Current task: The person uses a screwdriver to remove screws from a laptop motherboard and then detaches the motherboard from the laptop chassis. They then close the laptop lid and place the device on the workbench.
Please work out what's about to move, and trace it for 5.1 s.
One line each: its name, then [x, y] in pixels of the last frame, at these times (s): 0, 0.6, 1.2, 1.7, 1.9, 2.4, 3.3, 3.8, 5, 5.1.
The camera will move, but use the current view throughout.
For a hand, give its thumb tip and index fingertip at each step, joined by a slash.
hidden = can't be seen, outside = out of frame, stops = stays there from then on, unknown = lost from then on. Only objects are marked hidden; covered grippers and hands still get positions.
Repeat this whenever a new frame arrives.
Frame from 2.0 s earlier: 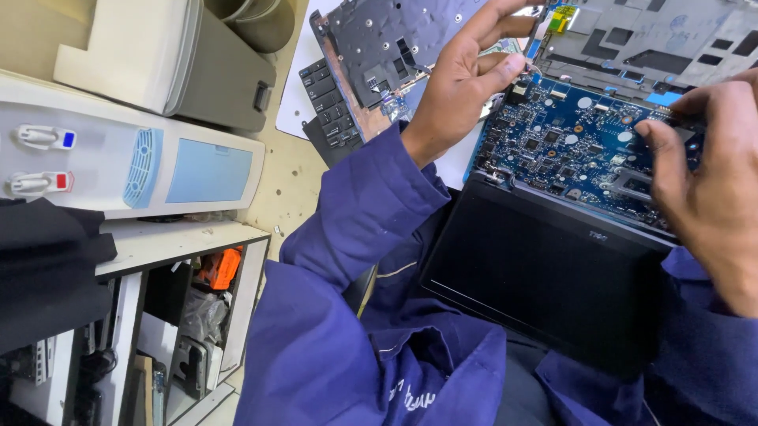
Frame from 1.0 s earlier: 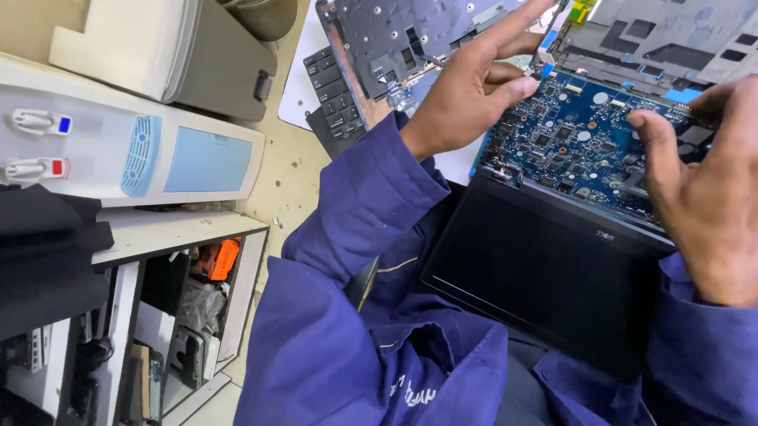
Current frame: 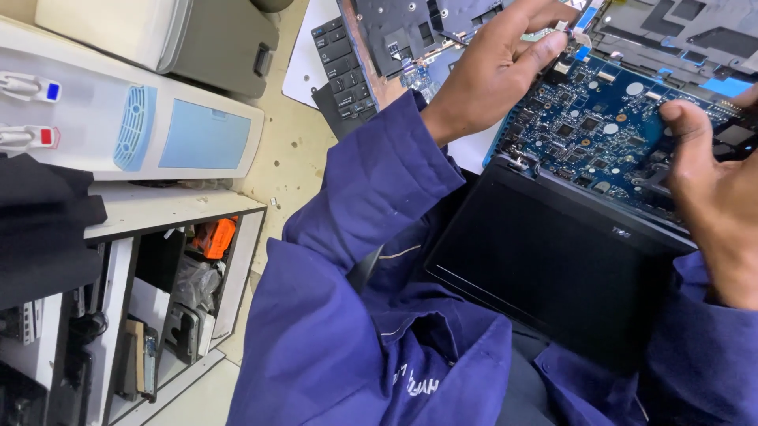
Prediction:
blue motherboard with cooling fan: [659, 150] [659, 150] [660, 149] [659, 147] [658, 141] [715, 155] [729, 170] [742, 176] [747, 187] [750, 187]
black Dell laptop chassis with screen: [628, 219] [628, 215] [629, 218] [630, 216] [631, 214] [627, 216] [642, 220] [644, 221] [652, 226] [655, 224]
left hand: [557, 43]/outside [551, 54]/outside [551, 53]/outside [553, 55]/outside [555, 67]/outside [564, 63]/outside [729, 170]/outside [735, 172]/outside outside outside

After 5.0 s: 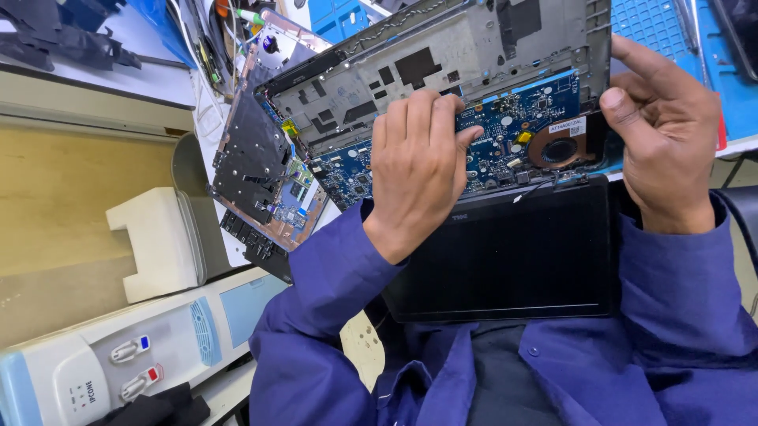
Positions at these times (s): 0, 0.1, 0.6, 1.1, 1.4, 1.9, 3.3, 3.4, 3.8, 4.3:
blue motherboard with cooling fan: [455, 154] [455, 153] [455, 156] [452, 161] [453, 161] [444, 151] [435, 153] [426, 153] stops
black Dell laptop chassis with screen: [458, 205] [458, 202] [457, 201] [455, 200] [456, 202] [453, 206] [432, 213] [432, 213] [432, 213] [423, 214]
left hand: [479, 122]/[449, 113] [482, 120]/[447, 118] [480, 124]/[448, 122] [482, 125]/[455, 127] [483, 129]/[462, 128] [465, 106]/[464, 114] [464, 207]/[406, 122] [457, 203]/[397, 124] [445, 198]/[399, 127] [304, 119]/[264, 91]
right hand: [601, 86]/[612, 34] [604, 87]/[611, 34] [607, 88]/[612, 39] [603, 93]/[615, 42] [603, 88]/[614, 38] [599, 106]/[605, 55] unknown

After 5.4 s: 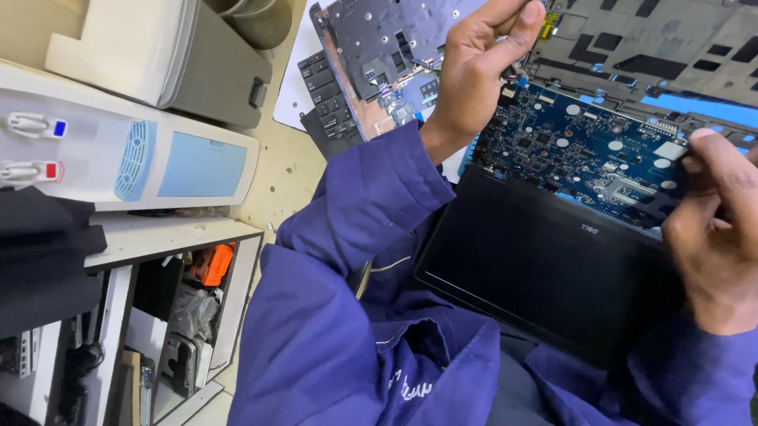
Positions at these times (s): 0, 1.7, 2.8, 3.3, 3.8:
blue motherboard with cooling fan: [628, 169] [626, 173] hidden hidden [626, 187]
black Dell laptop chassis with screen: [595, 217] hidden hidden hidden [544, 224]
right hand: [724, 165]/[697, 136] [713, 165]/[713, 162] unknown

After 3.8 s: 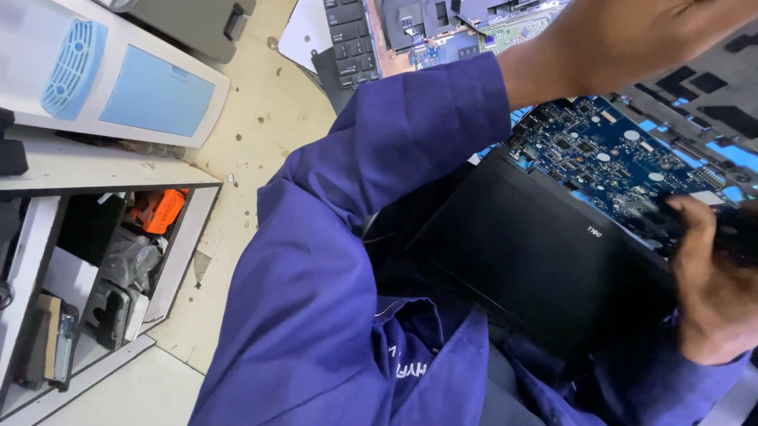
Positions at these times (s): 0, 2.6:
blue motherboard with cooling fan: [649, 195] [682, 184]
black Dell laptop chassis with screen: [602, 220] [590, 208]
left hand: [749, 5]/[751, 1] [559, 95]/[589, 27]
right hand: [680, 197]/[720, 206] outside

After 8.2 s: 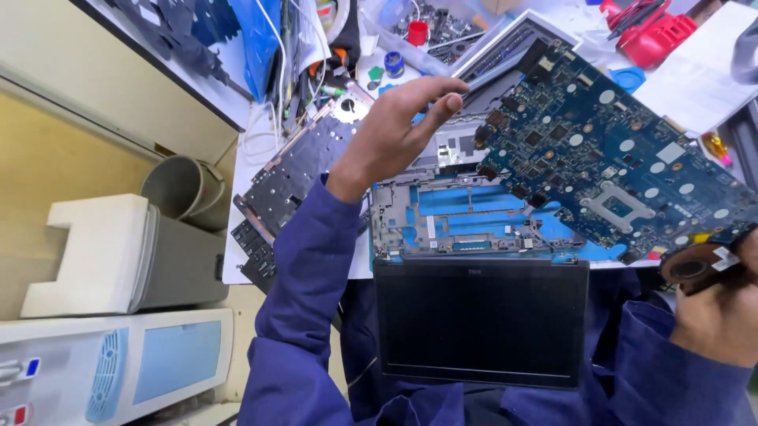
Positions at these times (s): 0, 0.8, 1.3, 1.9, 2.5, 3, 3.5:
blue motherboard with cooling fan: [622, 172] hidden hidden [702, 124] [689, 137] [640, 163] [640, 163]
left hand: [457, 104]/[467, 89] [396, 279]/[390, 238] [392, 287]/[386, 250] [389, 290]/[384, 254] [392, 289]/[385, 254] [392, 289]/[384, 256] [371, 292]/[388, 275]

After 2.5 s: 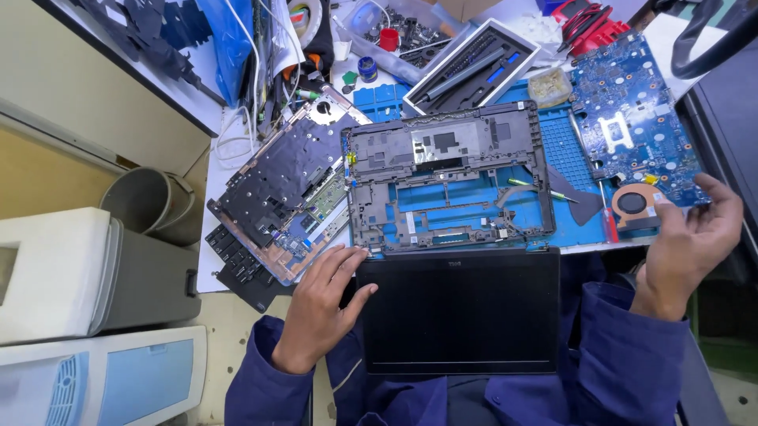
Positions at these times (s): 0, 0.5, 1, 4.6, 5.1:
blue motherboard with cooling fan: [634, 124] [595, 138] [595, 138] hidden hidden
left hand: [373, 289]/[366, 254] [374, 289]/[365, 257] [353, 295]/[369, 276] [359, 271]/[362, 260] [359, 265]/[362, 261]
right hand: [665, 199]/[703, 180] [617, 200]/[623, 182] [534, 242]/[474, 214] unknown

